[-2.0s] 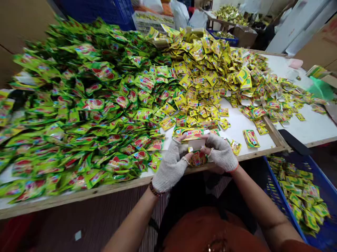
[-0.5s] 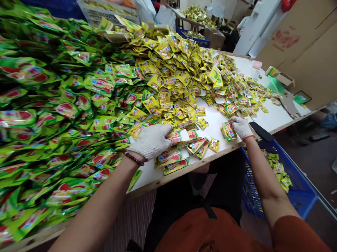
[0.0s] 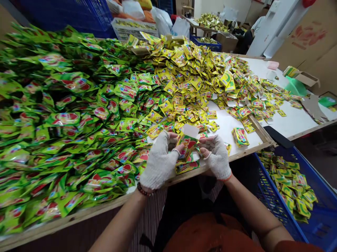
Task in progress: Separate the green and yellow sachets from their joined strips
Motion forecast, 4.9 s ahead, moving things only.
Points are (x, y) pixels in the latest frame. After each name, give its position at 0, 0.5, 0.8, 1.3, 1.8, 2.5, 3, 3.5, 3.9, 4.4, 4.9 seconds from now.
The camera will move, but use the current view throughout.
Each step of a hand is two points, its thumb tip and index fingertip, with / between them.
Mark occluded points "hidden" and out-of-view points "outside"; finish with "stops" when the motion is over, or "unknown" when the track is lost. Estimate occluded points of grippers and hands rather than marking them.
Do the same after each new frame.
small watermelon-print carton: (186, 144) (189, 158) (186, 160) (184, 163) (185, 162) (244, 130) (241, 133) stops
small watermelon-print carton: (170, 140) (170, 140) (170, 140) (170, 140) (170, 140) (174, 138) (183, 158) (187, 162) (184, 163) (184, 163) (232, 133)
left hand: (184, 145)/(178, 139) (183, 161)/(183, 153) (181, 158)/(179, 148) (184, 158)/(186, 155) (176, 170)/(186, 159) (174, 144)/(169, 137) (182, 159)/(174, 147) (181, 161)/(185, 159) (183, 162)/(184, 159) (179, 174)/(189, 168) (186, 154)/(185, 149)
right hand: (200, 147)/(204, 142) (197, 156)/(193, 155) (190, 153)/(187, 143) (189, 158)/(186, 155) (193, 166)/(181, 161) (243, 124)/(242, 119) (188, 157)/(191, 150) (193, 160)/(193, 163) (191, 159)/(190, 162) (194, 171)/(186, 168) (236, 123)/(232, 125)

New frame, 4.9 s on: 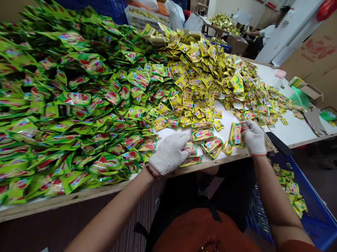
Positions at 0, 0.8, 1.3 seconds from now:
small watermelon-print carton: (190, 149) (181, 152) (181, 150)
left hand: (191, 149)/(190, 144) (185, 152)/(184, 141) (179, 150)/(175, 143)
right hand: (242, 125)/(237, 127) (194, 157)/(199, 153) (189, 158)/(195, 150)

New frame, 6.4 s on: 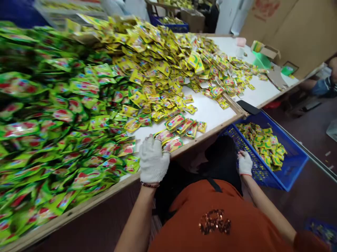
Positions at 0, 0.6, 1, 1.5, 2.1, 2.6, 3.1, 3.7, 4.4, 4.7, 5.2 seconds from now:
small watermelon-print carton: (174, 122) (176, 119) (175, 119) (163, 130) (153, 137) (151, 140) (153, 141) (214, 112) (210, 107) stops
small watermelon-print carton: hidden hidden hidden (173, 111) (173, 111) (173, 111) (173, 111) (177, 109) (165, 134) stops
left hand: (168, 145)/(160, 137) (177, 124)/(174, 120) (178, 124)/(172, 123) (166, 140)/(155, 129) (153, 138)/(153, 141) (151, 136)/(156, 139) (154, 148)/(158, 142) (178, 116)/(176, 109) (160, 139)/(155, 135) (163, 140)/(161, 135) (161, 137)/(161, 138)

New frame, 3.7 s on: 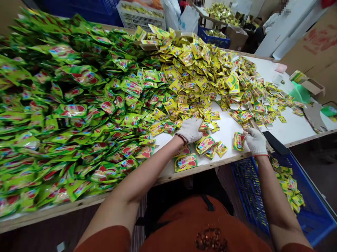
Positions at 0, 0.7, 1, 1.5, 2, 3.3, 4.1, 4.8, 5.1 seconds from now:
small watermelon-print carton: (202, 127) (188, 155) (188, 157) (188, 159) (184, 164) hidden (243, 142) stops
small watermelon-print carton: (205, 145) (205, 145) (205, 145) (205, 145) (205, 145) (211, 144) (187, 159) (187, 161) (189, 162)
left hand: (201, 133)/(201, 125) (181, 156)/(176, 149) (184, 158)/(183, 152) (184, 157)/(183, 156) (179, 158)/(181, 159) (212, 146)/(206, 141) (182, 156)/(183, 152) (182, 153)/(183, 154) (178, 168)/(186, 163)
right hand: (244, 131)/(243, 131) (192, 156)/(191, 147) (195, 158)/(194, 150) (192, 156)/(191, 154) (185, 158)/(181, 156) (229, 139)/(226, 136) (192, 155)/(191, 152) (190, 153)/(188, 155) (194, 165)/(186, 164)

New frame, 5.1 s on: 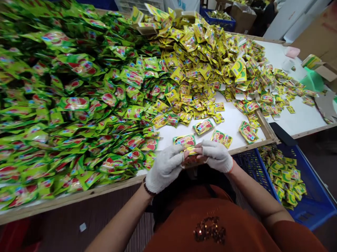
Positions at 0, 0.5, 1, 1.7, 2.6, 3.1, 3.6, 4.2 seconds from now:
small watermelon-print carton: (193, 154) (246, 131) (240, 135) (240, 135) (240, 135) hidden hidden hidden
small watermelon-print carton: (219, 138) (219, 138) (216, 137) (195, 148) (195, 152) (239, 134) stops
small watermelon-print carton: (203, 127) (203, 127) (203, 127) (203, 127) (203, 127) (200, 133) (196, 141) (187, 150)
left hand: (182, 159)/(190, 155) (204, 144)/(203, 142) (212, 144)/(209, 127) (190, 143)/(189, 138) (189, 153)/(194, 151) unknown
right hand: (198, 156)/(190, 156) (248, 123)/(244, 123) (217, 137)/(223, 136) (198, 140)/(198, 137) (199, 152)/(192, 149) (244, 127)/(241, 127) (202, 139)/(207, 135) (192, 145)/(191, 136)

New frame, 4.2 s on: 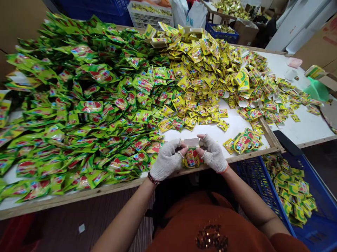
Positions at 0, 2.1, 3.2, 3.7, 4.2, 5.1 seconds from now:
small watermelon-print carton: hidden hidden hidden hidden (231, 175) (206, 160)
right hand: (196, 149)/(195, 141) (244, 175)/(240, 173) (251, 209)/(255, 202) (253, 211)/(257, 204) (254, 209)/(256, 203) (210, 161)/(211, 155)

